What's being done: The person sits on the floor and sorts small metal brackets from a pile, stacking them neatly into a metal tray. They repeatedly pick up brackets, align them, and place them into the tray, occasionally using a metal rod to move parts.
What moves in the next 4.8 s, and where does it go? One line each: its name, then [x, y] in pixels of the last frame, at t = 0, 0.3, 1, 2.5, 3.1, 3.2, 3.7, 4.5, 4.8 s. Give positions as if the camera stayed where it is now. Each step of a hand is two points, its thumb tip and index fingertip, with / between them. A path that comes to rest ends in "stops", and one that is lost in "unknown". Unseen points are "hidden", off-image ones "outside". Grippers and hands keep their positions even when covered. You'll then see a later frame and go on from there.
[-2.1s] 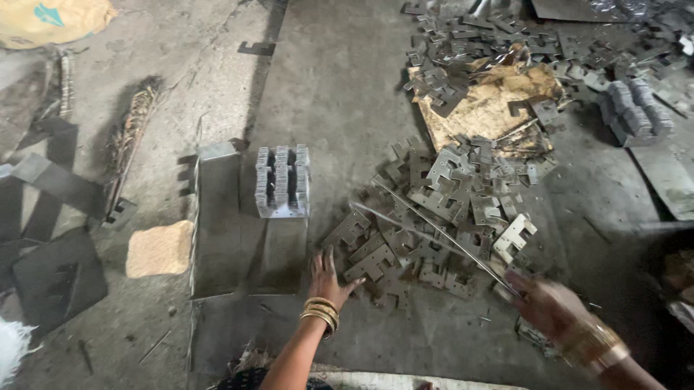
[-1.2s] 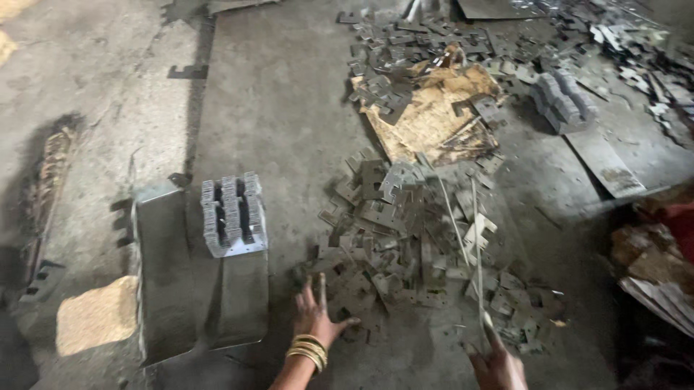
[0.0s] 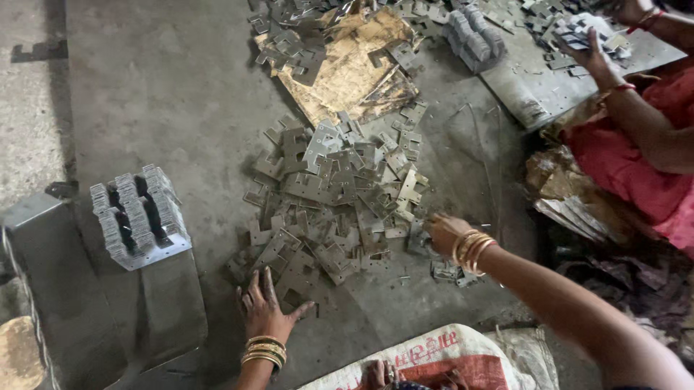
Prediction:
handful of E-shaped metal brackets: hidden hidden hidden [351, 315] [260, 290] [243, 292] [258, 290] [263, 292] [266, 298]
left hand: [312, 303]/[263, 266] [305, 299]/[259, 261] [279, 266]/[260, 255] [337, 282]/[354, 280] [221, 278]/[254, 265] [206, 291]/[239, 273] [224, 288]/[244, 281] [234, 286]/[254, 279] [248, 287]/[249, 290]
right hand: [436, 239]/[428, 229] [463, 232]/[462, 229] [441, 237]/[415, 227] [385, 274]/[369, 245] [289, 239]/[278, 223] [274, 241]/[265, 228] [288, 244]/[284, 226] [295, 231]/[287, 217] [317, 209]/[308, 189]

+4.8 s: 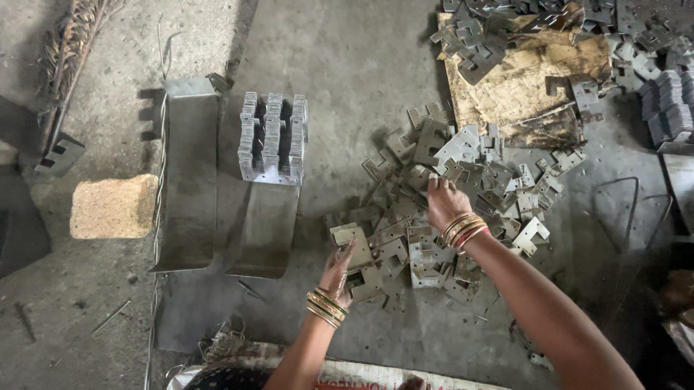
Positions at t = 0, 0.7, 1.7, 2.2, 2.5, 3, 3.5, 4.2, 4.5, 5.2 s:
handful of E-shaped metal brackets: [357, 261] [359, 270] [349, 268] [345, 271] [350, 275] [334, 280] [342, 276] [336, 276] [329, 275] [329, 271]
left hand: [352, 245]/[341, 246] [349, 249]/[364, 249] [335, 250]/[341, 248] [326, 247]/[344, 246] [316, 246]/[348, 249] [297, 254]/[326, 252] [305, 249]/[333, 248] [300, 252]/[320, 254] [298, 250]/[336, 250] [289, 252]/[327, 248]
right hand: [439, 204]/[438, 181] [428, 205]/[435, 178] [422, 210]/[424, 188] [421, 251]/[420, 228] [390, 243]/[368, 225] [398, 249]/[387, 239] [393, 241]/[371, 227] [360, 218]/[336, 200] [364, 218]/[349, 206] [387, 240]/[370, 233]

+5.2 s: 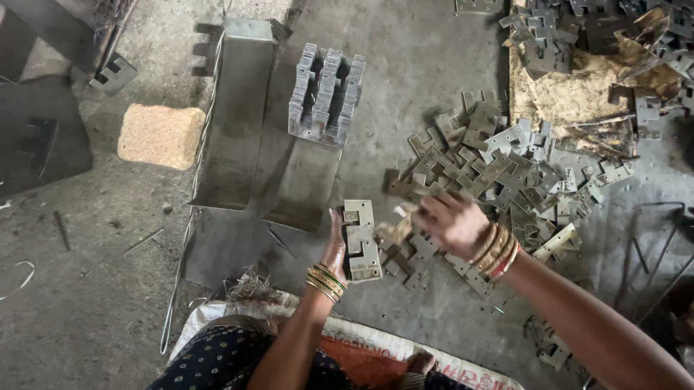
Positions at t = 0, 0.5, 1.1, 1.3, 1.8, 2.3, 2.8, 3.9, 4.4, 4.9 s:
handful of E-shaped metal brackets: [361, 239] [364, 248] [364, 247] [367, 245] [395, 253] [402, 257] [397, 260] [409, 258] [421, 261] [423, 257]
left hand: [328, 213]/[360, 217] [336, 216]/[371, 227] [352, 225]/[367, 227] [366, 235]/[370, 228] [365, 218]/[397, 226] [385, 226]/[410, 237] [385, 231]/[402, 240] [384, 229]/[410, 238] [398, 234]/[425, 244] [399, 233]/[424, 241]
right hand: [427, 220]/[412, 209] [438, 245]/[427, 232] [405, 260]/[405, 232] [401, 257]/[404, 233] [451, 253]/[456, 230] [470, 280]/[471, 268] [447, 278]/[439, 259] [440, 270]/[446, 243] [564, 233]/[592, 226] [519, 264]/[521, 244]

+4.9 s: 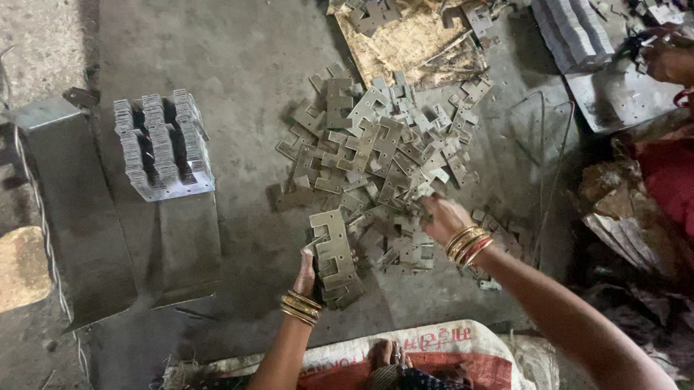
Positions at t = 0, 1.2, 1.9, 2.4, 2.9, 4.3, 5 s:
handful of E-shaped metal brackets: [335, 258] [327, 263] [325, 280] [312, 270] [309, 274] [326, 270] [325, 267]
left hand: [299, 248]/[332, 240] [305, 253]/[328, 251] [287, 256]/[316, 249] [274, 255]/[311, 247] [269, 262]/[299, 251] [294, 262]/[317, 255] [301, 263]/[319, 257]
right hand: [420, 221]/[415, 201] [403, 231]/[411, 199] [370, 244]/[353, 233] [382, 234]/[362, 225] [343, 259]/[324, 259] [373, 246]/[356, 244] [417, 249]/[390, 242]

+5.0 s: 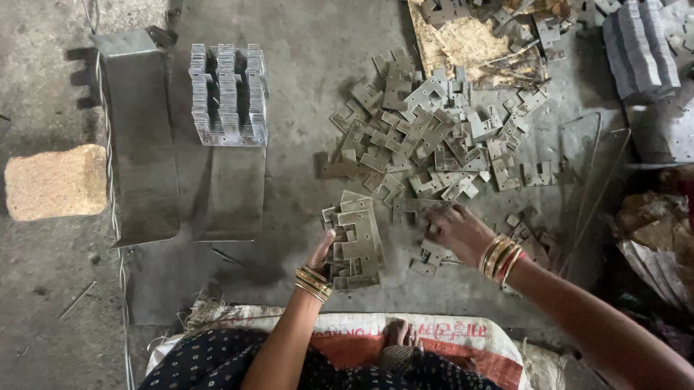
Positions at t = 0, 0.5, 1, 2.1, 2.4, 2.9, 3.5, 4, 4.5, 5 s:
handful of E-shaped metal brackets: [354, 242] [358, 245] [361, 247] [359, 245] [366, 252] [357, 248] [370, 246] [399, 260] [408, 249] [405, 251]
left hand: [332, 233]/[349, 231] [334, 233]/[353, 232] [339, 234]/[353, 236] [339, 235]/[354, 230] [341, 238]/[354, 231] [339, 240]/[352, 230] [386, 257]/[370, 245] [412, 265]/[402, 230] [370, 227]/[370, 211] [361, 227]/[372, 224]
right hand: [452, 240]/[425, 228] [416, 230]/[422, 216] [434, 209]/[417, 193] [469, 237]/[475, 231] [444, 241]/[445, 220] [437, 235]/[444, 212] [401, 261]/[441, 211] [426, 270]/[437, 237] [427, 270]/[450, 231] [426, 276]/[440, 247]

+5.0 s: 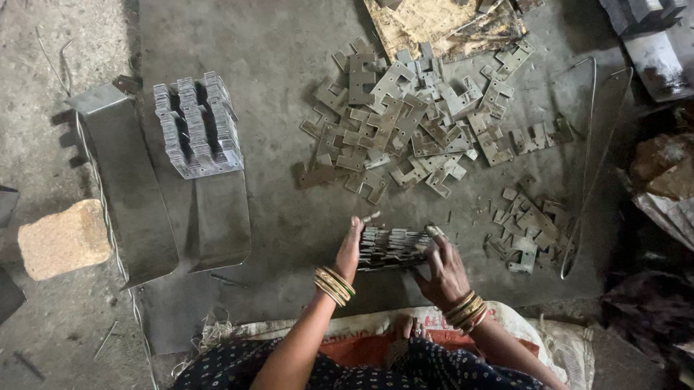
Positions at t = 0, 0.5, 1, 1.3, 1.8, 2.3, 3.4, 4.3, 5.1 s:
handful of E-shaped metal brackets: [393, 248] [393, 258] [398, 251] [402, 247] [407, 263] [413, 262] [406, 255] [416, 266] [410, 263]
left hand: [349, 229]/[362, 223] [359, 233]/[361, 223] [366, 237]/[369, 222] [371, 235]/[368, 221] [402, 295]/[397, 235] [413, 283]/[403, 239] [398, 255]/[391, 240] [396, 276]/[403, 241] [374, 285]/[401, 239]
right hand: [412, 272]/[419, 242] [406, 274]/[420, 227] [401, 272]/[427, 223] [410, 270]/[433, 226] [415, 280]/[432, 237] [415, 282]/[430, 237] [410, 284]/[411, 261] [414, 287]/[430, 247] [425, 285]/[431, 269]

